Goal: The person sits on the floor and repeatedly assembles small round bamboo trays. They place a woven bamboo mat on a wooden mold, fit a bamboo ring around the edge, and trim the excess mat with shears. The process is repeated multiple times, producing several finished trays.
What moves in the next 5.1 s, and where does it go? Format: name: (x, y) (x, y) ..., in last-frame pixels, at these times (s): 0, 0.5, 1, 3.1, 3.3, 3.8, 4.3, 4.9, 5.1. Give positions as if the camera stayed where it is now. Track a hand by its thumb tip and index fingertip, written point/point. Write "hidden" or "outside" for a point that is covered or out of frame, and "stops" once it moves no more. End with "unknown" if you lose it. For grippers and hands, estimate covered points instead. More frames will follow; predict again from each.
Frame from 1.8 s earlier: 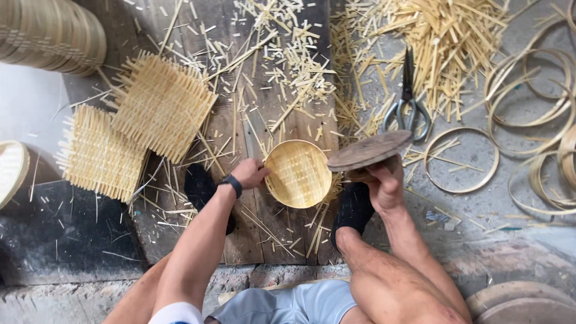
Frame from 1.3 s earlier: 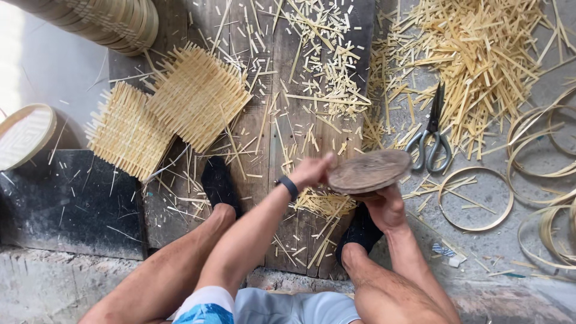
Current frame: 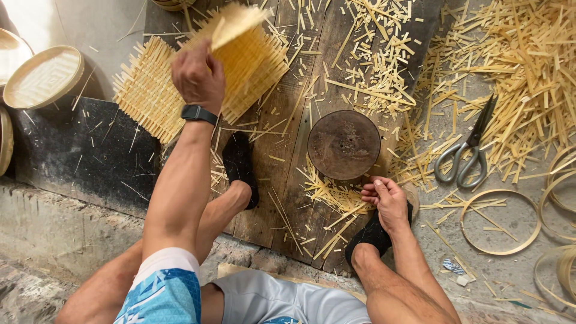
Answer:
woven bamboo mat: (229, 29) (346, 141) (351, 144) (337, 137) (334, 134) (357, 147) stops
thin bamboo ring: (500, 222) (500, 222) (500, 222) (500, 222) (500, 222) (516, 247) (421, 294) (383, 190) (375, 187)
left hand: (212, 55)/(211, 46) (324, 183)/(339, 177) (375, 89)/(373, 64) (317, 136)/(304, 122) (315, 137)/(294, 115) (385, 155)/(379, 135) (381, 178)/(404, 225) (321, 139)/(331, 154) (332, 138)/(330, 156)
right hand: (379, 182)/(373, 180) (400, 161)/(386, 160) (383, 158)/(391, 152) outside (470, 217)/(480, 216) (542, 244)/(555, 236) (380, 244)/(384, 245) (482, 182)/(446, 195) (456, 173)/(451, 209)

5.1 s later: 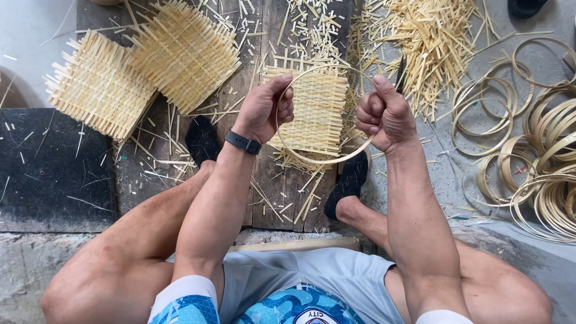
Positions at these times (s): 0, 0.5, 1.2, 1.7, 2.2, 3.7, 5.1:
thin bamboo ring: (326, 113) (321, 120) (299, 106) (296, 111) (299, 104) (299, 108) (298, 115)
left hand: (283, 75)/(285, 90) (287, 80)/(283, 96) (266, 96)/(263, 95) (266, 103)/(263, 102) (267, 98)/(263, 98) (266, 100)/(264, 97) (300, 79)/(296, 79)
right hand: (381, 77)/(384, 108) (368, 83)/(364, 109) (331, 104)/(334, 100) (326, 107)/(330, 106) (329, 106)/(332, 104) (329, 106)/(333, 104) (305, 77)/(304, 80)

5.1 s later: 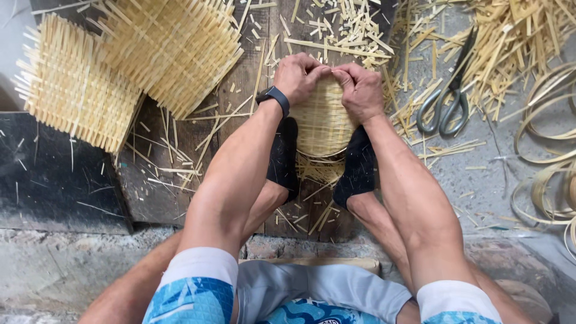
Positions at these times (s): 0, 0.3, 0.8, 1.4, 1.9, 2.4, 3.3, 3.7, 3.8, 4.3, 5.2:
round wooden mold: hidden hidden hidden hidden hidden (327, 120) (342, 126) (343, 121) (338, 119) (327, 122) (336, 123)
woven bamboo mat: (321, 115) (321, 111) (320, 113) (316, 113) (320, 109) (332, 89) (348, 86) (347, 86) (342, 82) (329, 85) (339, 89)
thin bamboo ring: (321, 114) (321, 111) (320, 114) (316, 113) (320, 109) (326, 121) (343, 125) (342, 122) (337, 120) (327, 123) (336, 124)
metal shears: (453, 88) (453, 88) (453, 88) (453, 88) (453, 88) (453, 88) (453, 88) (440, 107) (436, 118) (374, 153) (390, 148)
left hand: (326, 69)/(320, 67) (326, 66)/(315, 69) (324, 71)/(312, 70) (284, 96)/(280, 95) (295, 101)/(292, 90) (315, 156)/(321, 146) (336, 141)/(315, 110) (357, 146)/(340, 101) (357, 140)/(331, 98) (355, 133)/(316, 100) (343, 158)/(340, 110)
right hand: (333, 71)/(332, 72) (336, 68)/(337, 79) (335, 62)/(336, 79) (290, 74)/(305, 75) (429, 54)/(430, 72) (392, 145)/(399, 131) (390, 113)/(401, 98) (418, 137)/(435, 128) (418, 147)/(424, 138) (362, 168)/(366, 171) (377, 164)/(383, 174)

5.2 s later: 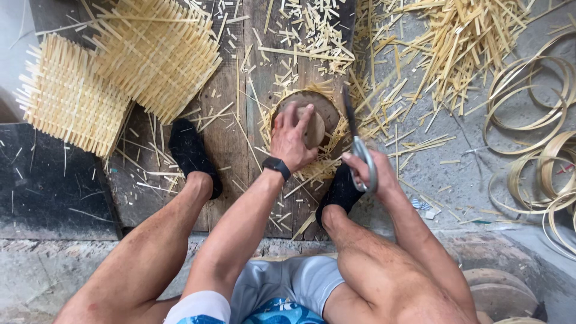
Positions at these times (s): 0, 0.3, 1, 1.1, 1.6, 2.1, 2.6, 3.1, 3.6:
round wooden mold: (307, 121) (306, 121) (304, 123) (304, 124) (298, 125) (303, 127) (301, 132) stops
woven bamboo mat: (307, 89) (307, 89) (297, 91) (297, 91) (296, 91) (296, 92) (295, 99) stops
thin bamboo ring: (307, 122) (306, 122) (303, 125) (303, 125) (298, 126) (303, 127) (301, 133) stops
metal shears: (356, 142) (374, 146) (355, 121) (360, 122) (355, 119) (352, 118) (349, 122) (350, 115) (346, 115)
left hand: (315, 154)/(309, 108) (318, 149)/(302, 102) (313, 147)/(306, 103) (312, 149)/(308, 104) (313, 151)/(294, 105) (305, 154)/(308, 108) (315, 151)/(290, 109) (301, 156)/(309, 111) (314, 153)/(297, 109)
right hand: (346, 158)/(354, 168) (365, 161)/(386, 152) (363, 128)/(378, 129) (367, 128)/(383, 127) (360, 130)/(377, 122) (359, 128)/(374, 121) (358, 131)/(374, 124) (361, 126)/(374, 121) (361, 128)/(372, 116)

